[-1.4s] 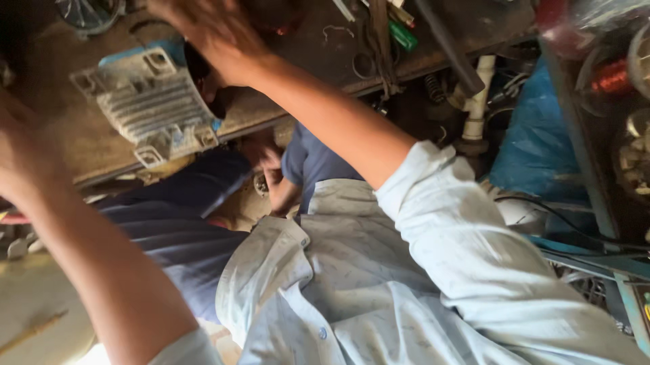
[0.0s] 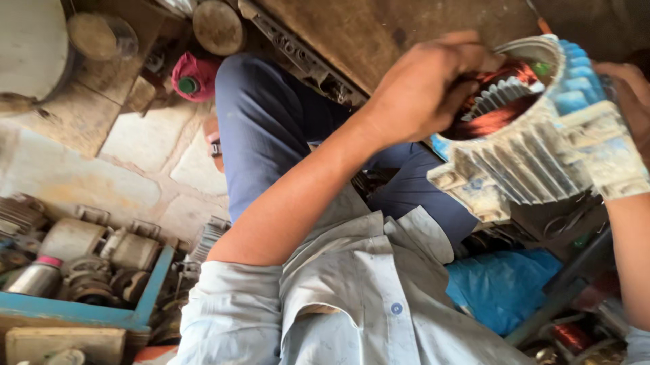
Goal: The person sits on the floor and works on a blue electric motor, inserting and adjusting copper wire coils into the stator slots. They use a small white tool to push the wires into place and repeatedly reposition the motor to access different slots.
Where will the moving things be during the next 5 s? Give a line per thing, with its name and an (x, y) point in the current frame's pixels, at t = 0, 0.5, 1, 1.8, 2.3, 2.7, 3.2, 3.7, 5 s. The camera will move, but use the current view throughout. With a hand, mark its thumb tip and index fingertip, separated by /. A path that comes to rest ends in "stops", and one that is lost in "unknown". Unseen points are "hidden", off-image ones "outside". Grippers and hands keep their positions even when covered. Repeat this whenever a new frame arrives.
blue finned electric motor: (528, 127) (482, 144) (512, 93) (490, 94) (495, 125) stops
copper wire coil: (546, 109) (546, 109) (546, 109) (546, 109) (546, 109) (546, 109) (550, 80) (556, 47) (578, 268)
left hand: (470, 86)/(499, 61) (478, 79)/(497, 30) (481, 40)/outside (465, 33)/outside (342, 38)/(351, 25) (424, 225)/(425, 211) (601, 169)/(604, 156) (542, 94)/(543, 79) (571, 302)/(560, 273)

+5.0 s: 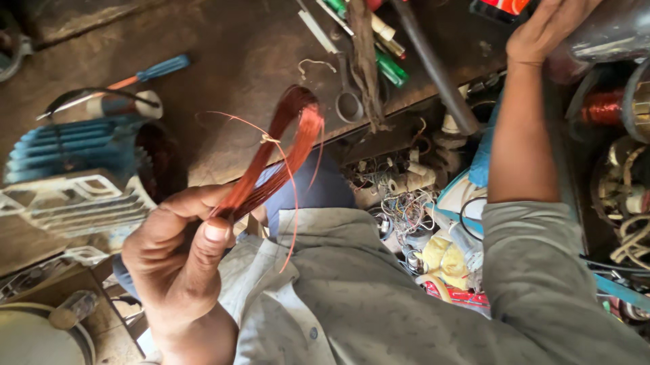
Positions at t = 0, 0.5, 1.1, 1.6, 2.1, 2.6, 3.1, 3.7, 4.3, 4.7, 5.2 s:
copper wire coil: (272, 157) (283, 231) (227, 152) (198, 164) (150, 144) (176, 191) (200, 176) (190, 177) (221, 142) (226, 206) (225, 208)
left hand: (223, 225)/(228, 198) (252, 265)/(260, 238) (193, 227)/(200, 210) (102, 296)/(172, 284) (196, 233)/(193, 213) (128, 213)/(176, 219) (118, 216)/(175, 233) (95, 258)/(153, 244) (233, 224)/(241, 216) (187, 256)/(216, 241) (192, 239)/(208, 256)

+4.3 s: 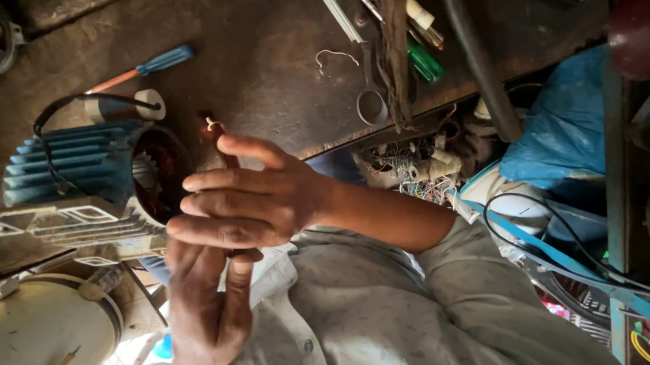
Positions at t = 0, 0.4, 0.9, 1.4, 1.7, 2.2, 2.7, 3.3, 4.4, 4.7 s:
blue finned electric motor: (89, 188) (89, 188) (89, 188) (89, 188) (89, 188) (89, 188) (89, 188) (89, 188) (103, 192) (103, 186)
copper wire coil: (225, 157) (232, 222) (235, 224) (225, 207) (239, 208) (233, 217) (250, 190) (231, 180) (221, 140) (220, 133)
left hand: (238, 250)/(247, 235) (191, 276)/(222, 255) (198, 252)/(215, 267) (171, 277)/(204, 268) (195, 283)/(211, 274) (155, 293)/(200, 276) (193, 257)/(227, 262) (186, 245)/(214, 240) outside/(30, 211) outside/(48, 204)
right hand: (205, 230)/(178, 230) (213, 198)/(208, 191) (239, 169)/(223, 169) (273, 189)/(258, 76) (269, 154)/(255, 108) (286, 155)/(278, 121) (265, 258)/(262, 253) (234, 221)/(221, 225) (200, 191)/(182, 183) (192, 191)/(187, 182)

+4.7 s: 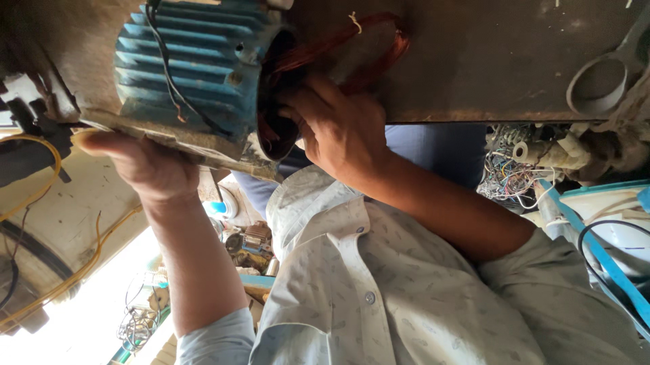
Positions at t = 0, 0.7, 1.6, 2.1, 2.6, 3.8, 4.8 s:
copper wire coil: (340, 51) (388, 28) (378, 33) (373, 38) (362, 26) (372, 36) (358, 39)
right hand: (288, 114)/(286, 103) (343, 94)/(332, 75) (339, 94)/(331, 73) (337, 99)/(328, 79) (331, 91)/(319, 75) (322, 78)/(321, 64) (324, 87)/(319, 68)

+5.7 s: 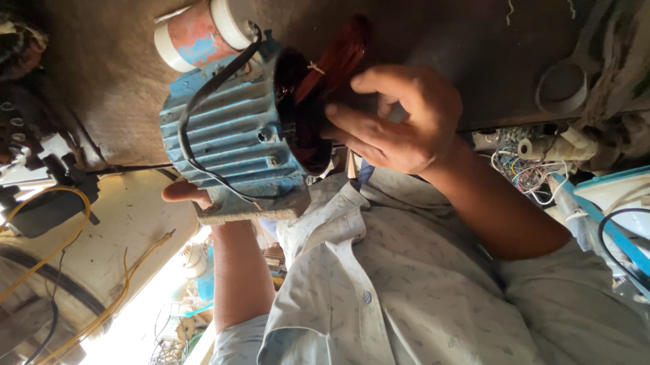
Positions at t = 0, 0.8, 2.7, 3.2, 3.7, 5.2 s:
blue finned electric motor: (242, 127) (240, 129) (303, 33) (313, 20) (310, 21) (234, 153)
copper wire coil: (330, 69) (322, 62) (237, 26) (247, 10) hidden (313, 115)
left hand: (162, 195)/(196, 113) (160, 200)/(193, 121) (257, 42)/(239, 20) (267, 31)/outside (267, 32)/outside (193, 138)/(206, 120)
right hand: (325, 121)/(327, 110) (319, 107)/(311, 80) unknown

